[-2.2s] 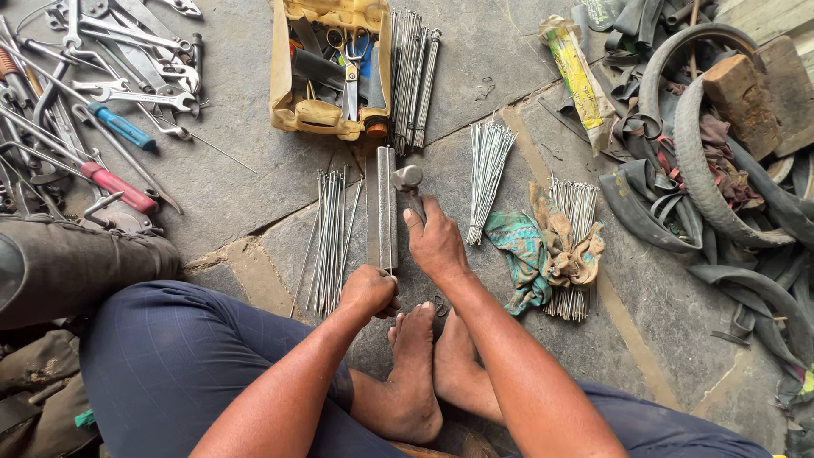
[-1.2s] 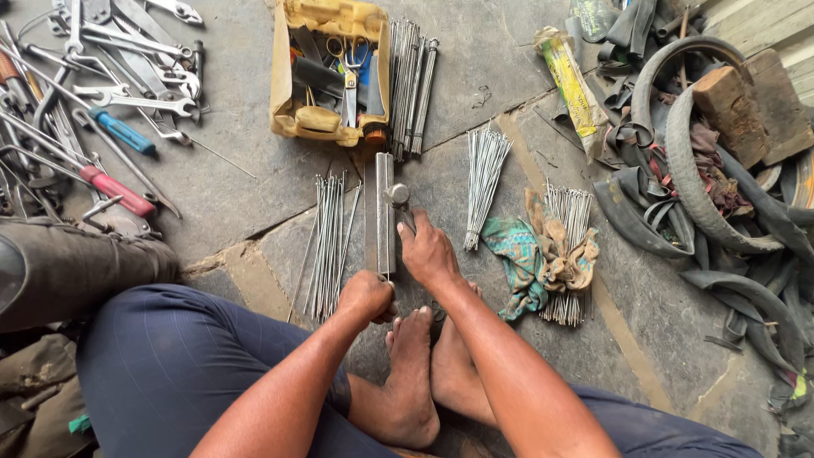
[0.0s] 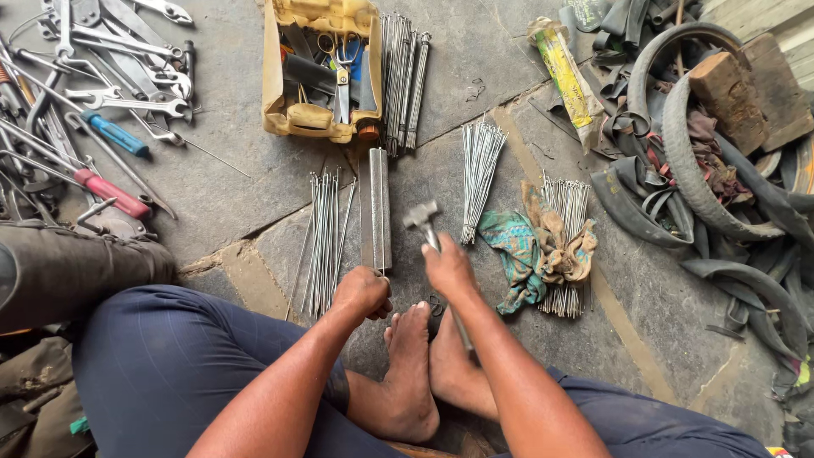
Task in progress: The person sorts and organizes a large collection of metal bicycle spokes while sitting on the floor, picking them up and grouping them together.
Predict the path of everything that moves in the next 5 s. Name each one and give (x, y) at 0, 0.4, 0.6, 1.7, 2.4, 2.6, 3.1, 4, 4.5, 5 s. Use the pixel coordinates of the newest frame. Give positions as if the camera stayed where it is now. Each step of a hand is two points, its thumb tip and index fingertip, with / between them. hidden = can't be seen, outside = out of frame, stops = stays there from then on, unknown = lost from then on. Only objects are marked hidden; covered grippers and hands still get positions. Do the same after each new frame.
small steel hammer: (441, 267) (409, 238) (432, 255) (452, 310) (438, 282) (441, 282) (443, 272) (406, 240) (414, 229) (415, 235)
single metal spoke: (380, 216) (381, 218) (383, 217) (409, 266) (375, 228) (377, 227) stops
left hand: (383, 283)/(390, 295) (384, 285)/(390, 298) (387, 284)/(392, 300) (392, 252)/(403, 269) (383, 284)/(384, 292) (384, 286)/(385, 291) (387, 284)/(387, 292) (387, 285)/(386, 294) stops
right hand: (425, 243)/(432, 244) (403, 232)/(412, 212) (417, 231)/(424, 224) (422, 243)/(416, 229) (424, 272)/(446, 253) (426, 273)/(445, 260) (423, 255)/(431, 249) (405, 240)/(413, 235) (410, 231)/(418, 232) (411, 235)/(421, 235)

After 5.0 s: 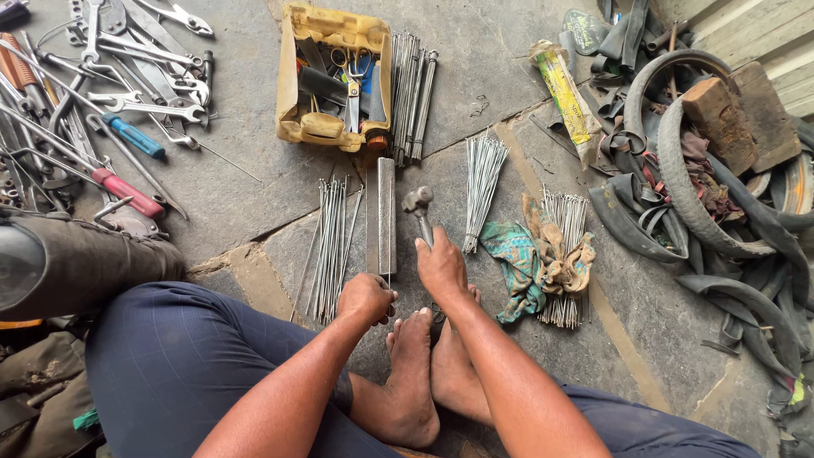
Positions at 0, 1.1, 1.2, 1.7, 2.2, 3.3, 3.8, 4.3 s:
small steel hammer: (429, 238) (454, 298) (453, 288) (453, 288) (453, 288) (469, 283) (504, 309) (495, 317)
single metal spoke: (388, 229) (406, 265) (417, 277) hidden hidden hidden hidden hidden
left hand: (395, 294)/(391, 304) (383, 294)/(394, 289) (381, 292)/(395, 288) (341, 229)/(347, 196) (341, 234)/(336, 217) (370, 250)/(368, 248) (377, 256)/(373, 255) (376, 256)/(372, 254)
right hand: (419, 242)/(429, 242) (439, 276)/(442, 282) (444, 256)/(455, 256) (366, 295)/(366, 302) (394, 245)/(398, 243) (431, 280)/(452, 277) (491, 286)/(506, 291) (475, 245)/(497, 233)

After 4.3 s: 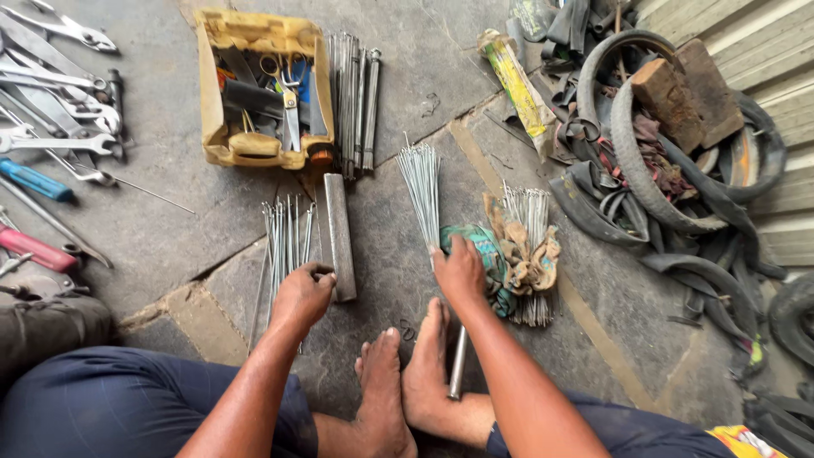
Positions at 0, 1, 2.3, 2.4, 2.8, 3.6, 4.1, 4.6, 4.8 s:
tied bundle of shiny spokes: (425, 201) (370, 259) (379, 275) (375, 281) (442, 232) (431, 199) stops
small bunch of shiny spokes: hidden hidden (353, 272) (341, 272) (322, 249) (399, 275) (403, 292) (408, 285) (430, 272)
left hand: (332, 275)/(329, 272) (373, 265)/(365, 254) (352, 259)/(358, 266) (316, 240)/(325, 251) (312, 226)/(317, 235) (391, 289)/(397, 275) (388, 304)/(395, 286) (384, 301)/(389, 278) (381, 281)/(384, 273)
right hand: (435, 249)/(456, 235) (379, 298)/(381, 279) (378, 294)/(390, 285) (378, 302)/(389, 290) (432, 248)/(441, 250) (387, 288)/(393, 270) (386, 306)/(391, 288) (402, 286)/(403, 279) (435, 264)/(437, 268)

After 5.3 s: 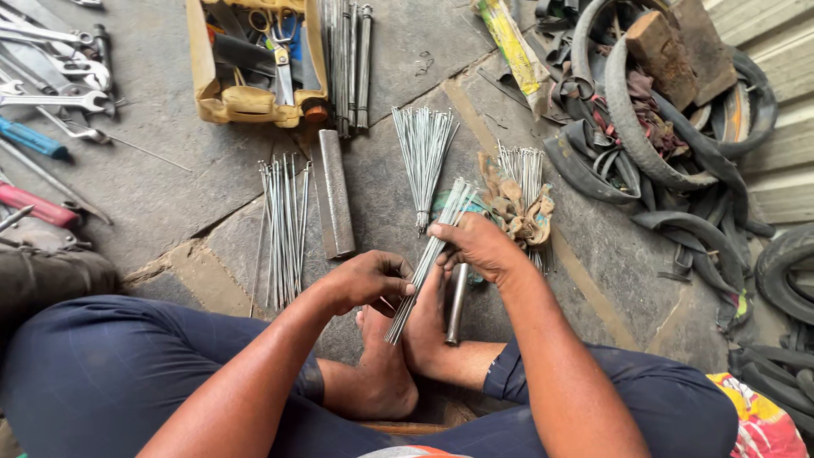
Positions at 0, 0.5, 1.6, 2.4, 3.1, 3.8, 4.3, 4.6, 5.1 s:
small bunch of shiny spokes: (430, 258) (421, 243) (425, 241) (427, 246) (405, 220) (376, 190) stops
single metal spoke: hidden hidden hidden hidden (365, 214) (356, 223) (384, 241) (396, 236) (392, 233)
left hand: (415, 288)/(415, 287) (417, 272)/(426, 275) (408, 253)/(423, 255) (402, 252)/(417, 260) (368, 240)/(372, 243) (363, 236)/(362, 237) (383, 254)/(380, 259) (391, 260)/(393, 268) (392, 257)/(390, 259)
right hand: (435, 228)/(434, 238) (416, 232)/(410, 222) (422, 218)/(423, 213) (420, 219)/(420, 217) (399, 196)/(400, 196) (389, 187)/(392, 185) (388, 199)/(387, 202) (401, 184)/(399, 185) (396, 194)/(392, 192)

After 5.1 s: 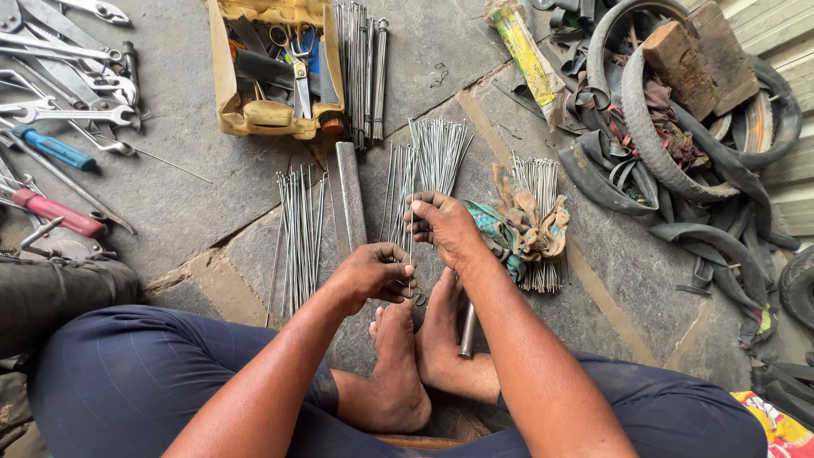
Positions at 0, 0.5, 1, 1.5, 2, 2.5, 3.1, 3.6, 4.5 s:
single metal spoke: (412, 242) (408, 242) (403, 249) (385, 247) (260, 197) (234, 206) (238, 213) stops
loose bunch of dull spokes: (300, 242) (300, 242) (300, 242) (300, 242) (300, 242) (300, 242) (297, 235) (288, 230) (310, 217)
left hand: (411, 265)/(409, 267) (410, 268)/(403, 271) (369, 237)/(374, 243) (386, 250)/(384, 253) (269, 236)/(273, 240) (242, 230)/(233, 237) (286, 229)/(281, 231) (282, 230)/(279, 238) (317, 224)/(313, 215)
right hand: (416, 203)/(411, 201) (409, 219)/(405, 214) (406, 231)/(399, 226) (390, 233)/(385, 228) (380, 239)/(377, 239) (392, 264)/(393, 256) (388, 269)/(389, 260) (380, 260)/(381, 253) (260, 228)/(288, 223)

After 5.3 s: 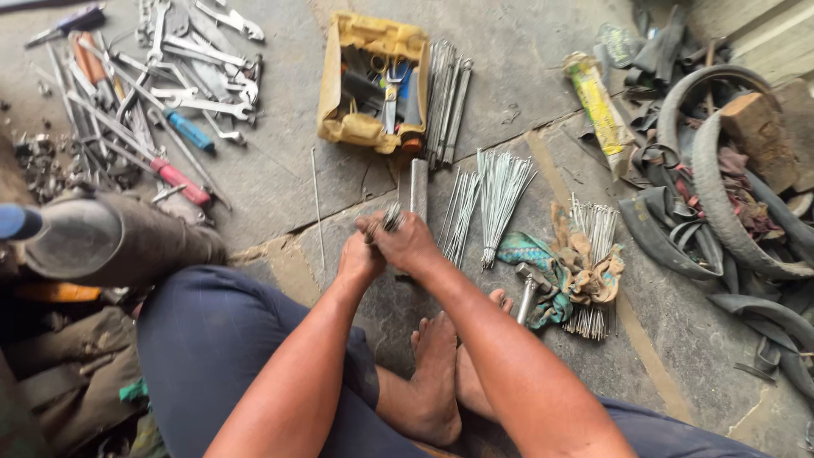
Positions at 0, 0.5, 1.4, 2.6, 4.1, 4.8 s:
loose bunch of dull spokes: (382, 226) (467, 221) (442, 212) (474, 274) (503, 303) (504, 312)
left hand: (388, 247)/(384, 241) (455, 264)/(448, 273) (437, 237)/(433, 231) (478, 332)/(469, 335) (499, 358)/(490, 361) (502, 368)/(494, 374)
right hand: (360, 222)/(373, 232) (457, 201)/(446, 212) (436, 211)/(437, 214) (487, 241)/(484, 227) (533, 274)/(531, 263) (535, 279)/(537, 267)

